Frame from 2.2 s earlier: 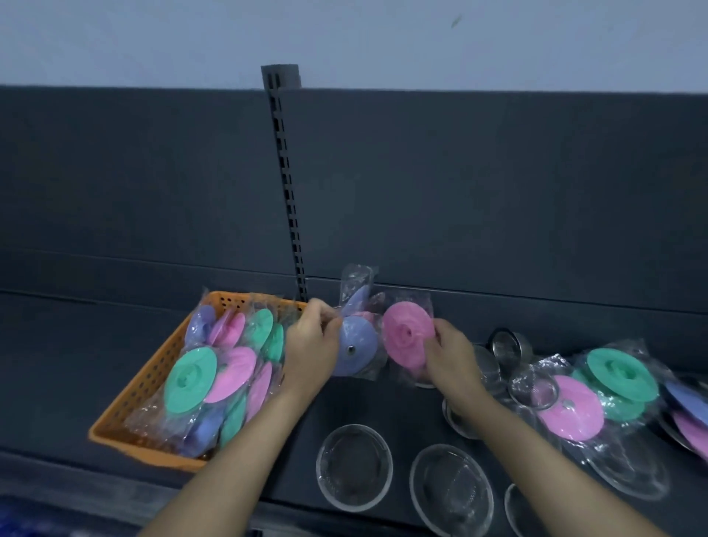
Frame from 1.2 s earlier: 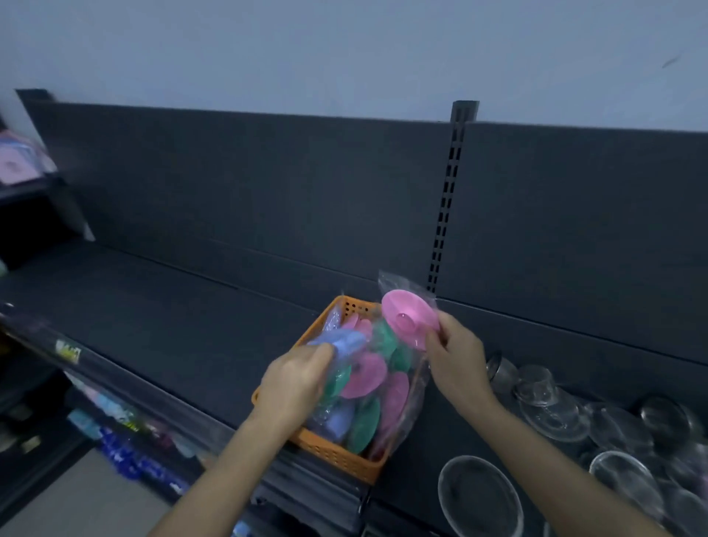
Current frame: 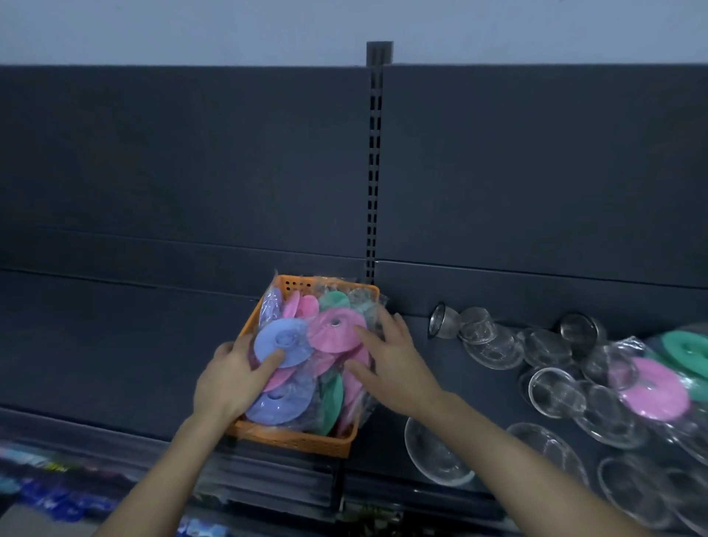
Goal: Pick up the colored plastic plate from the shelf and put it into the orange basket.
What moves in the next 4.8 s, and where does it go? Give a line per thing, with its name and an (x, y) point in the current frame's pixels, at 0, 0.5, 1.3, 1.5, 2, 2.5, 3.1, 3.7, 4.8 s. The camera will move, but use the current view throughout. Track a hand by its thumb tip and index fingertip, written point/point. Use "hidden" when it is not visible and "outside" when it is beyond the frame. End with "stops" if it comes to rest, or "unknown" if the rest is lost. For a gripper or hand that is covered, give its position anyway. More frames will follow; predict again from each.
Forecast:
orange plastic basket: (304, 368) (352, 373) (319, 357) stops
bunch of wrapped green and pink plates: (686, 357) (686, 357) (686, 357) (686, 357) (686, 357) (704, 358) outside (698, 314) (477, 219)
wrapped pink plate: outside outside outside outside outside outside outside outside (544, 292)
wrapped blue plate: outside outside outside outside outside outside outside outside (510, 262)
left hand: (280, 351)/(263, 344) (342, 366)/(318, 355) (478, 350)/(453, 310) (557, 358)/(538, 320) (702, 400)/(689, 351) outside (698, 353)/outside (672, 311)/(690, 301) (446, 227)/(465, 198)
right hand: (349, 358)/(352, 322) (414, 361)/(404, 344) (529, 369)/(528, 336) (602, 387)/(600, 361) outside outside outside outside (571, 288)/(569, 276)

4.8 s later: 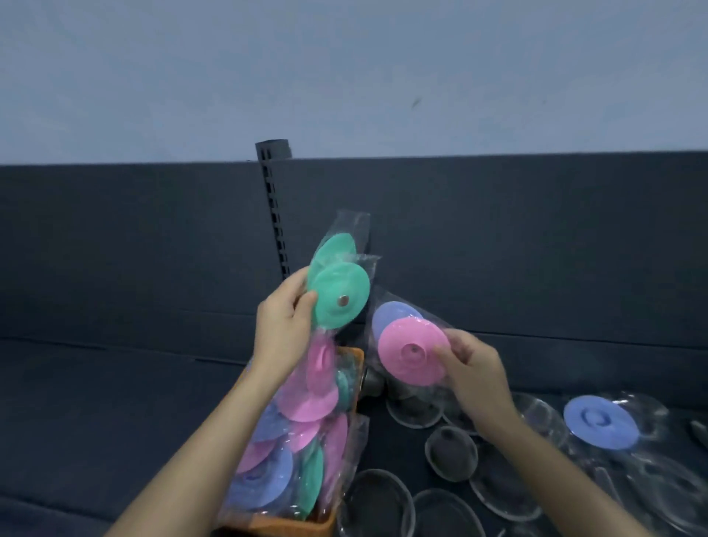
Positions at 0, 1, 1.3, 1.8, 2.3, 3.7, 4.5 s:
bunch of wrapped green and pink plates: (337, 286) (310, 365) (288, 387) stops
wrapped pink plate: (414, 350) (361, 319) (306, 377) (313, 379) stops
wrapped blue plate: (394, 321) (362, 289) (308, 353) stops
wrapped blue plate: (601, 422) (601, 422) (601, 422) (601, 422) (601, 422) (618, 422) (616, 393)
left hand: (310, 294)/(325, 268) (284, 365)/(278, 337) (292, 405)/(278, 361) (304, 412)/(282, 360) (386, 417)/(385, 383) (632, 428)/(603, 412) (604, 400)/(603, 391)
right hand: (433, 347)/(423, 335) (378, 321)/(372, 306) (297, 395)/(302, 362) (298, 393)/(303, 367) (436, 403)/(435, 393) outside outside

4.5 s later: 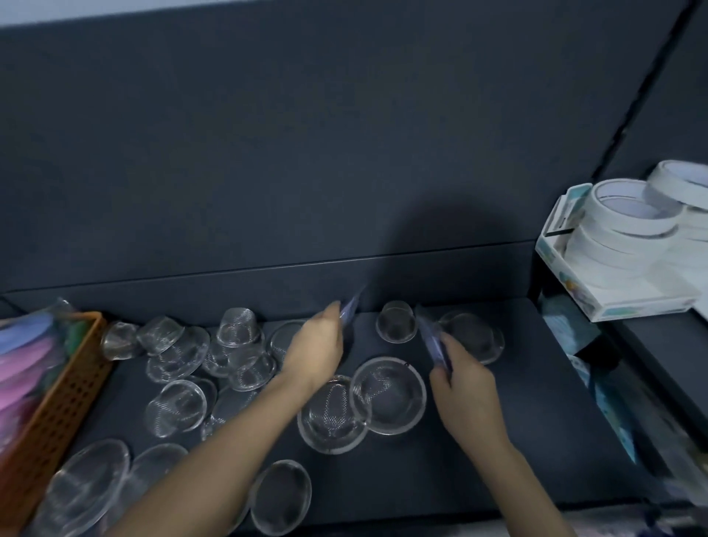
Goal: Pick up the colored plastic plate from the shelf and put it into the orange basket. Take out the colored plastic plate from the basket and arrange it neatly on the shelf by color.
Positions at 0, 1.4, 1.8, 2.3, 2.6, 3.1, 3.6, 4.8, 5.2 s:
orange plastic basket: (44, 415) (44, 415) (44, 415) (44, 415) (44, 415) (33, 424) (45, 422) outside outside
wrapped blue plate: (350, 310) outside outside outside outside outside stops
wrapped blue plate: (433, 341) outside outside outside outside outside stops
left hand: (328, 322)/(336, 311) outside outside outside outside outside outside outside outside
right hand: (441, 367)/(426, 337) outside outside outside outside outside/(26, 356) outside outside outside

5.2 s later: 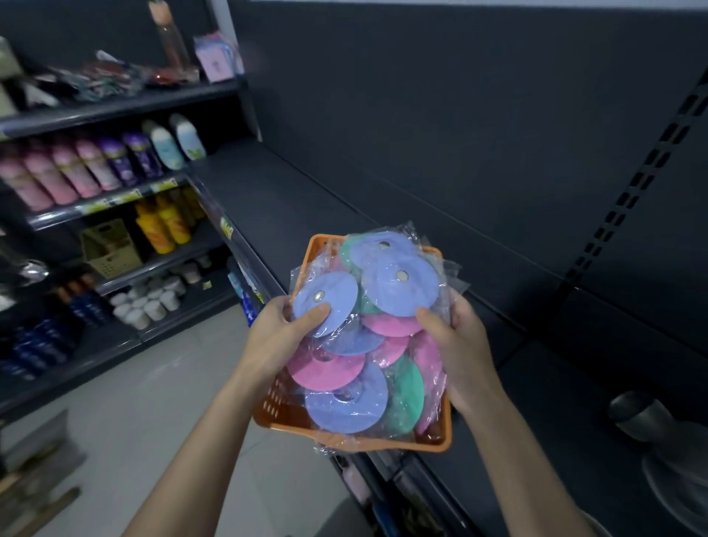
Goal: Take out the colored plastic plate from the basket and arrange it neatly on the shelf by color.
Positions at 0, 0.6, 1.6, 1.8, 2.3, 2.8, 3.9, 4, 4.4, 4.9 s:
orange plastic basket: (362, 345) (248, 329) (199, 230) (207, 209) (204, 182) (213, 175) (275, 193) stops
wrapped blue plate: (383, 249) (383, 249) (383, 249) (383, 249) (383, 249) (383, 249) (383, 249) (383, 249) (383, 249) (336, 178)
wrapped blue plate: (325, 302) (325, 302) (325, 302) (325, 302) (325, 302) (325, 302) (325, 302) (325, 302) (353, 235) (349, 195)
wrapped blue plate: (400, 283) (400, 283) (400, 283) (400, 283) (400, 283) (400, 283) (400, 283) (400, 283) (383, 228) (380, 197)
left hand: (330, 303)/(313, 303) (197, 289)/(193, 290) (156, 191)/(160, 200) (169, 173)/(173, 183) (177, 150)/(186, 159) (196, 143)/(210, 153) (267, 163)/(274, 168) (270, 163)/(282, 160) (250, 174)/(289, 152) (273, 134)/(273, 137)
right hand: (414, 314)/(417, 286) (275, 294)/(288, 268) (217, 195)/(227, 182) (223, 177)/(230, 165) (219, 158)/(228, 150) (224, 155)/(235, 150) (291, 174)/(304, 177) (292, 175)/(310, 176) (273, 162)/(303, 157) (298, 151)/(308, 153)

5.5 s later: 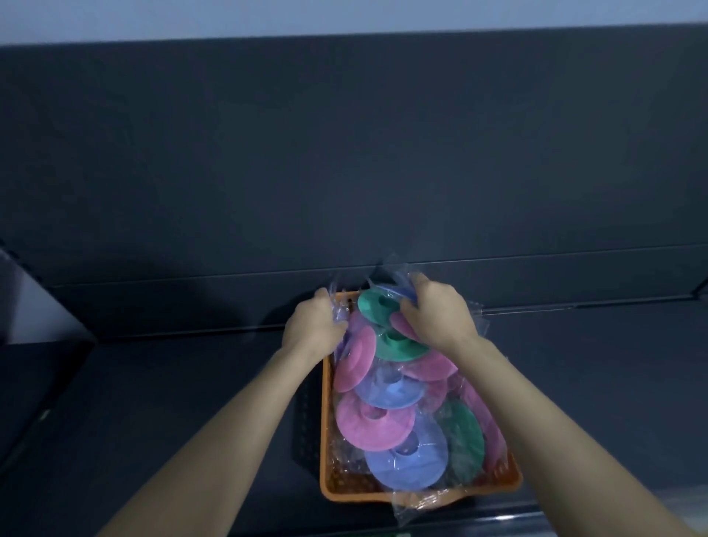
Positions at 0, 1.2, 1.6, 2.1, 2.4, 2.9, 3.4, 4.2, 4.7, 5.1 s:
wrapped blue plate: (393, 293) (241, 340) (235, 391) (233, 414) (232, 414) (232, 414) (232, 414) (232, 414) (232, 414) (226, 408)
wrapped blue plate: (337, 310) (87, 369) (140, 409) (126, 436) (85, 425) (40, 404) (81, 390) (111, 358) (89, 356) (101, 354)
wrapped blue plate: (405, 285) (254, 328) (243, 381) (242, 403) (238, 400) (238, 400) (238, 400) (238, 400) (238, 400) (246, 398)
wrapped blue plate: (342, 330) (186, 367) (204, 399) (188, 391) (188, 391) (180, 388) (189, 389) (217, 357) (207, 355) (209, 350)
left hand: (340, 316)/(330, 308) (171, 358)/(159, 362) (182, 415)/(198, 384) (155, 447)/(152, 386) (114, 408)/(105, 409) (57, 387)/(51, 383) (93, 363)/(85, 350) (131, 361)/(116, 337) (137, 361)/(134, 337) (218, 392)/(228, 385)
right hand: (413, 301)/(418, 299) (268, 329)/(259, 303) (263, 397)/(256, 369) (216, 425)/(259, 381) (206, 422)/(237, 378) (155, 427)/(168, 377) (175, 398)/(190, 393) (209, 375)/(192, 341) (210, 358)/(200, 332) (269, 401)/(278, 389)

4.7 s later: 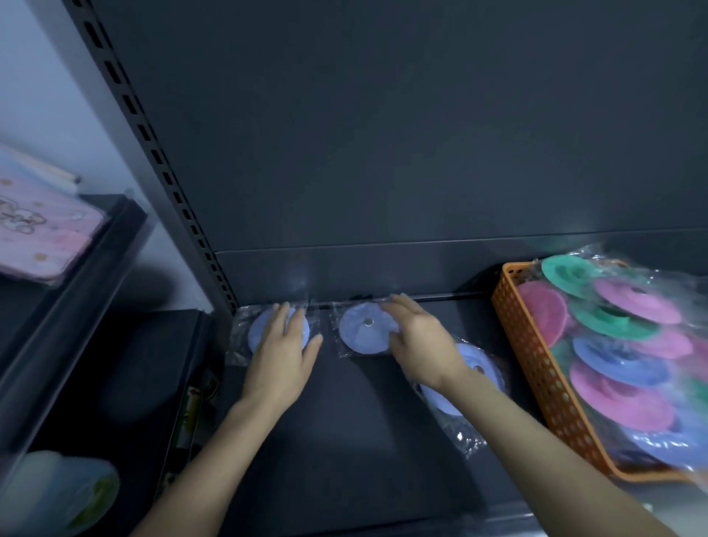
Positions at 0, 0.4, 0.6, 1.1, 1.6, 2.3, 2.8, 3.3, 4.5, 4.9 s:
wrapped blue plate: (448, 393) (443, 385) (442, 385) (379, 363) (270, 352) (268, 362) (277, 361) (284, 358) (278, 365) (278, 365)
wrapped blue plate: (473, 370) (462, 374) (474, 381) (432, 378) (395, 373) (378, 362) (379, 364) (371, 363) (345, 359) (345, 359)
left hand: (316, 336)/(300, 310) (421, 369)/(422, 361) (434, 387)/(425, 349) (367, 369)/(349, 374) (249, 366)/(251, 358) (271, 370)/(239, 325) (291, 371)/(264, 330) (301, 369)/(289, 322) (497, 348)/(494, 316) (623, 373)/(647, 334)
right hand: (402, 333)/(379, 305) (473, 377)/(469, 364) (472, 388)/(484, 371) (455, 367)/(456, 360) (413, 350)/(408, 348) (389, 342)/(388, 325) (391, 342)/(389, 325) (368, 358)/(375, 312) (581, 347)/(580, 318) outside/(696, 340)

